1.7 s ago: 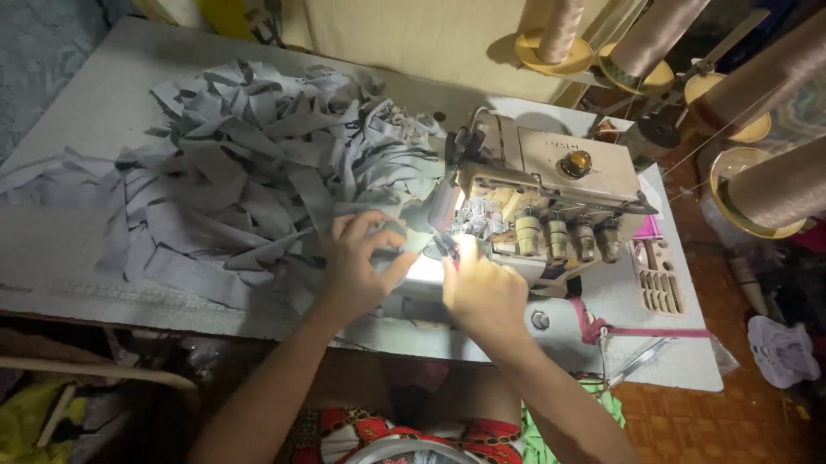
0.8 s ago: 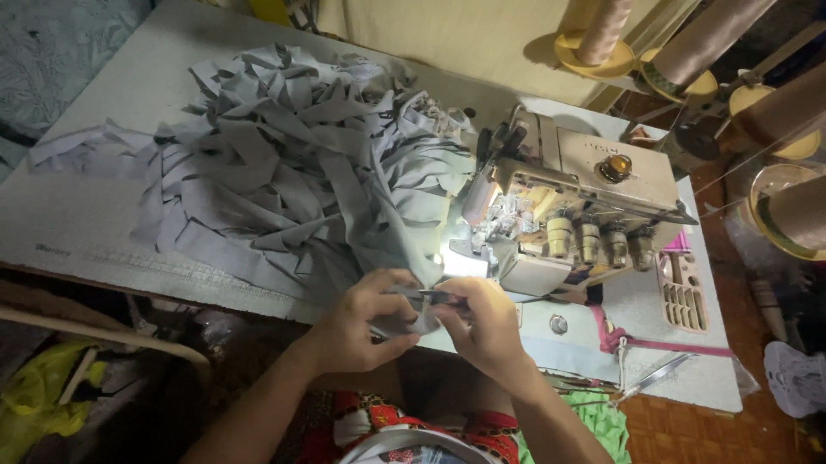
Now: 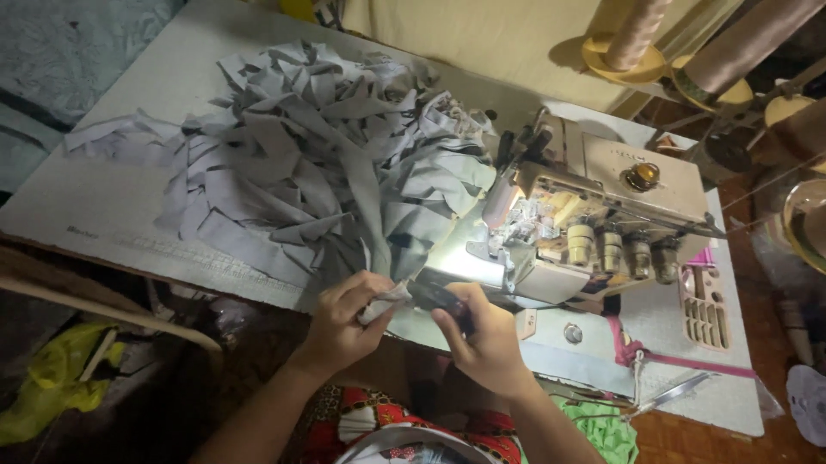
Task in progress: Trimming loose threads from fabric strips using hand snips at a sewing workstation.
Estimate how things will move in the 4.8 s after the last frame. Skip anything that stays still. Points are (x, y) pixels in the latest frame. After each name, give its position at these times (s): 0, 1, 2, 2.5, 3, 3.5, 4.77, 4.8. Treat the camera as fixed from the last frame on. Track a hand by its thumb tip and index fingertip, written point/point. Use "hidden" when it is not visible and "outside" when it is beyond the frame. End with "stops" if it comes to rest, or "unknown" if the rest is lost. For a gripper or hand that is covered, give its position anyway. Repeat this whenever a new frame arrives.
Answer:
black thread snips: (436, 298) (415, 299) (424, 288) (430, 290) (428, 281) (445, 280) (427, 284) (424, 286)
bunch of gray fabric strips: (383, 302) (354, 314) (360, 317) (390, 293) (373, 300) (366, 294) (382, 281) (384, 281)
left hand: (399, 303)/(393, 295) (384, 305)/(381, 299) (393, 308)/(389, 303) (408, 293)/(408, 271) (397, 303)/(390, 285) (389, 289)/(390, 277) (408, 294)/(395, 267) (411, 293)/(398, 259)
right hand: (438, 315)/(446, 300) (409, 312)/(420, 299) (417, 295)/(421, 283) (437, 301)/(433, 295) (416, 291)/(424, 281) (435, 289)/(440, 286) (411, 290)/(422, 287) (410, 292)/(421, 293)

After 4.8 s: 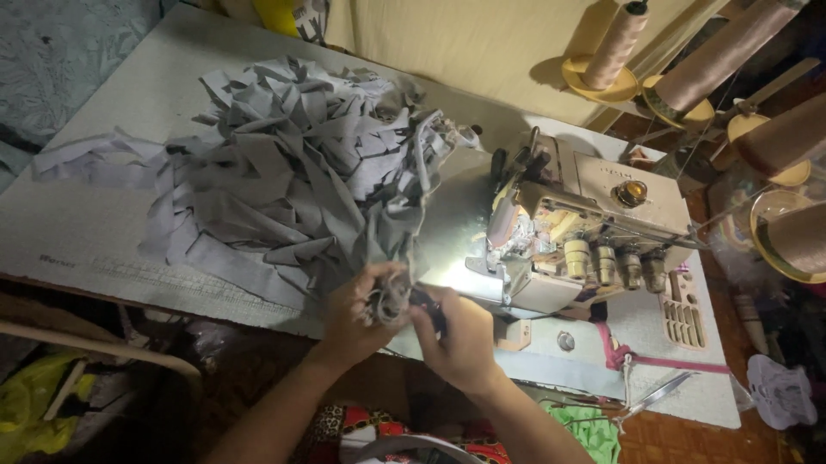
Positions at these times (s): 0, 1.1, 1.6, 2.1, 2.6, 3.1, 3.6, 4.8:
black thread snips: (426, 303) (417, 296) (403, 298) (419, 293) (388, 302) (397, 300) (392, 293) (391, 293)
bunch of gray fabric strips: (387, 300) (354, 311) (338, 340) (344, 324) (329, 341) (358, 316) (326, 341) (356, 300)
left hand: (415, 311)/(401, 277) (381, 298)/(380, 288) (371, 322)/(363, 312) (371, 321)/(365, 303) (358, 344)/(360, 311) (382, 317)/(379, 293) (353, 331)/(348, 313) (379, 300)/(385, 276)
right hand: (413, 310)/(423, 309) (430, 300)/(431, 311) (390, 308)/(397, 300) (416, 310)/(420, 303) (378, 311)/(383, 307) (402, 306)/(397, 308) (381, 304)/(388, 294) (389, 294)/(387, 298)

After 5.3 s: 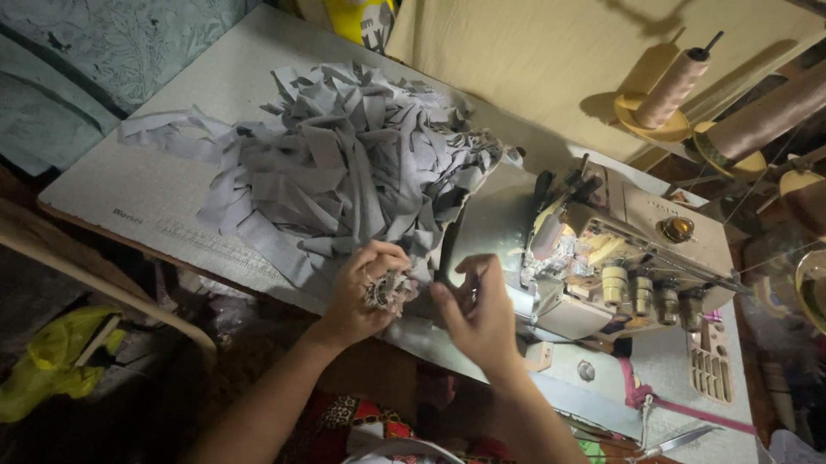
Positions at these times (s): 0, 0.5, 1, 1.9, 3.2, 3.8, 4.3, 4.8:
black thread snips: (470, 291) (443, 273) (449, 284) (456, 250) (458, 248) (467, 274) (442, 255) (415, 226)
bunch of gray fabric strips: (388, 289) (389, 301) (406, 276) (435, 246) (439, 247) (434, 258) (335, 206) (365, 225)
left hand: (412, 296)/(411, 273) (410, 322)/(412, 279) (420, 283)/(433, 268) (243, 139)/(255, 130) (333, 90)/(327, 20) (440, 304)/(449, 249) (380, 227)/(383, 219) (386, 230)/(382, 225)
right hand: (433, 287)/(460, 274) (432, 282)/(447, 277) (458, 276)/(457, 282) (437, 259)/(451, 251) (435, 265)/(453, 253) (429, 271)/(461, 270) (421, 260)/(432, 247) (404, 239)/(414, 227)

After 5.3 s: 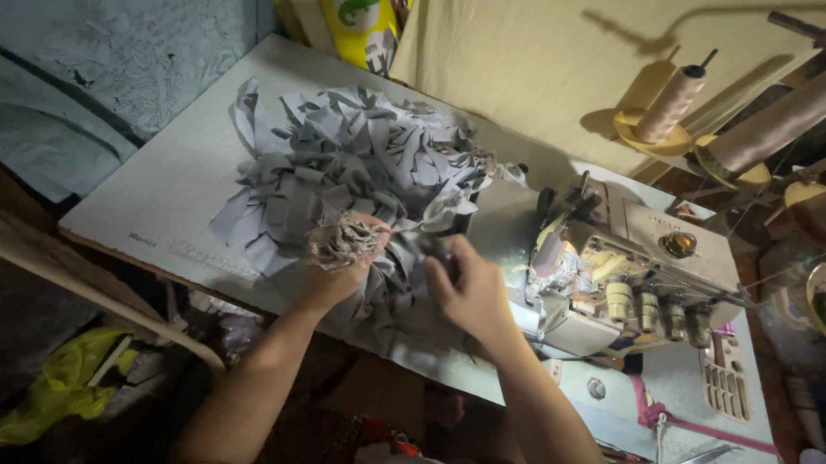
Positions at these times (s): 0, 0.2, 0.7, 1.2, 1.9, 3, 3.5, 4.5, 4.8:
black thread snips: (439, 253) (420, 250) (437, 239) (418, 241) (430, 248) (411, 236) (439, 253) (432, 248) (428, 236)
bunch of gray fabric strips: (346, 241) (349, 248) (368, 239) (358, 249) (346, 237) (367, 241) (346, 237) (342, 235) (363, 239)
left hand: (390, 239)/(386, 227) (399, 243)/(386, 241) (400, 239)/(385, 235) (398, 243)/(379, 234) (376, 238)/(379, 233) (384, 239)/(367, 265) (375, 243)/(373, 233) (385, 256)/(372, 244) (391, 256)/(386, 242)
right hand: (424, 265)/(431, 258) (409, 258)/(418, 252) (437, 238)/(436, 241) (405, 247)/(416, 243) (413, 258)/(432, 263) (408, 249)/(416, 239) (422, 264)/(433, 259) (420, 262)/(431, 256) (418, 246)/(428, 236)

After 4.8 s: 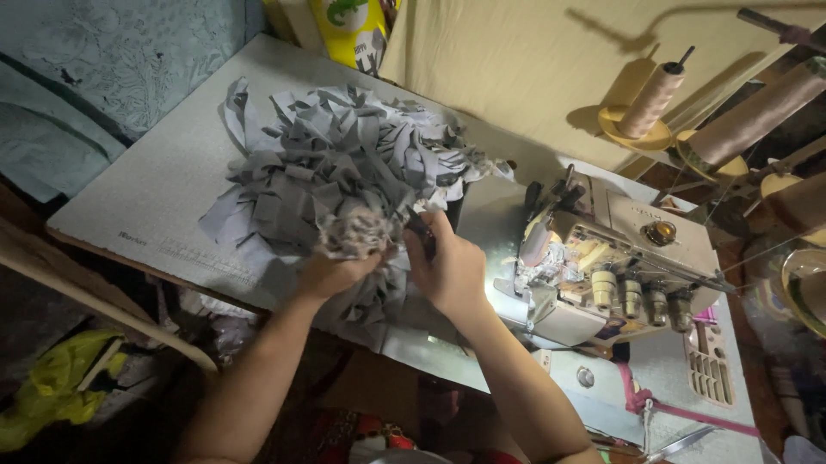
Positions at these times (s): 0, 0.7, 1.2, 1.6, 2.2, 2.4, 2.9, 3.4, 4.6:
black thread snips: (419, 227) (417, 237) (416, 231) (435, 245) (418, 226) (428, 214) (423, 222) (412, 225) (420, 219)
bunch of gray fabric strips: (356, 233) (347, 237) (368, 240) (355, 237) (339, 240) (347, 214) (371, 220) (351, 231) (370, 235)
left hand: (383, 250)/(379, 236) (392, 253)/(362, 215) (391, 280)/(401, 228) (374, 264)/(368, 229) (382, 264)/(371, 235) (388, 245)/(380, 220) (396, 244)/(376, 242) (375, 245)/(363, 234) (401, 257)/(395, 232)
right hand: (410, 237)/(420, 227) (412, 249)/(420, 250) (406, 243)/(412, 237) (424, 257)/(432, 256) (404, 231)/(413, 228) (416, 219)/(428, 211) (421, 220)/(421, 213) (404, 234)/(413, 232) (413, 232)/(421, 224)

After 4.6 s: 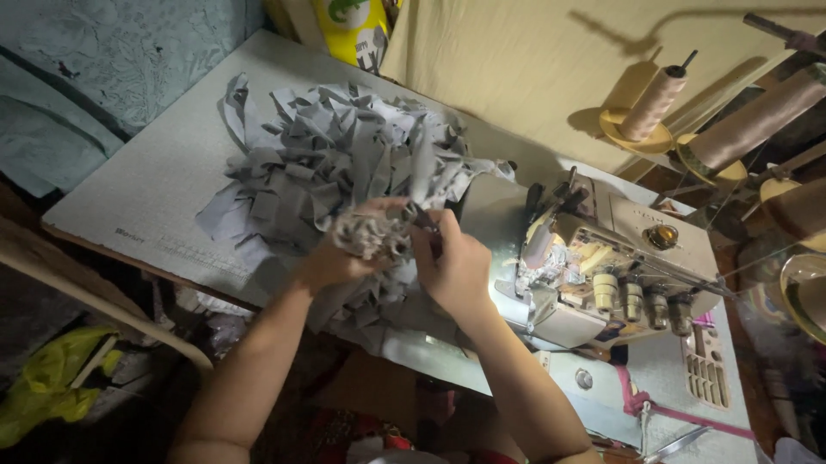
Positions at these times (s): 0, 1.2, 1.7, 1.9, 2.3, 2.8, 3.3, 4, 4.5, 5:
black thread snips: (423, 220) (414, 230) (424, 245) (408, 245) (415, 237) (433, 243) (419, 236) (421, 246) (418, 240) (432, 248)
bunch of gray fabric strips: (372, 236) (369, 238) (345, 241) (348, 247) (369, 243) (344, 248) (368, 248) (350, 253) (375, 255) (347, 253)
left hand: (403, 258)/(397, 233) (395, 271)/(406, 211) (395, 256)/(385, 238) (388, 256)/(378, 239) (393, 279)/(405, 216) (389, 258)/(384, 239) (394, 276)/(407, 212) (388, 261)/(383, 240) (395, 283)/(404, 227) (387, 270)/(383, 250)
right hand: (416, 234)/(425, 226) (405, 241)/(415, 230) (418, 258)/(424, 257) (403, 261)/(411, 259) (407, 249)/(413, 239) (424, 255)/(430, 252) (416, 245)/(419, 238) (416, 260)/(425, 259) (415, 252)/(419, 244) (422, 260)/(431, 253)

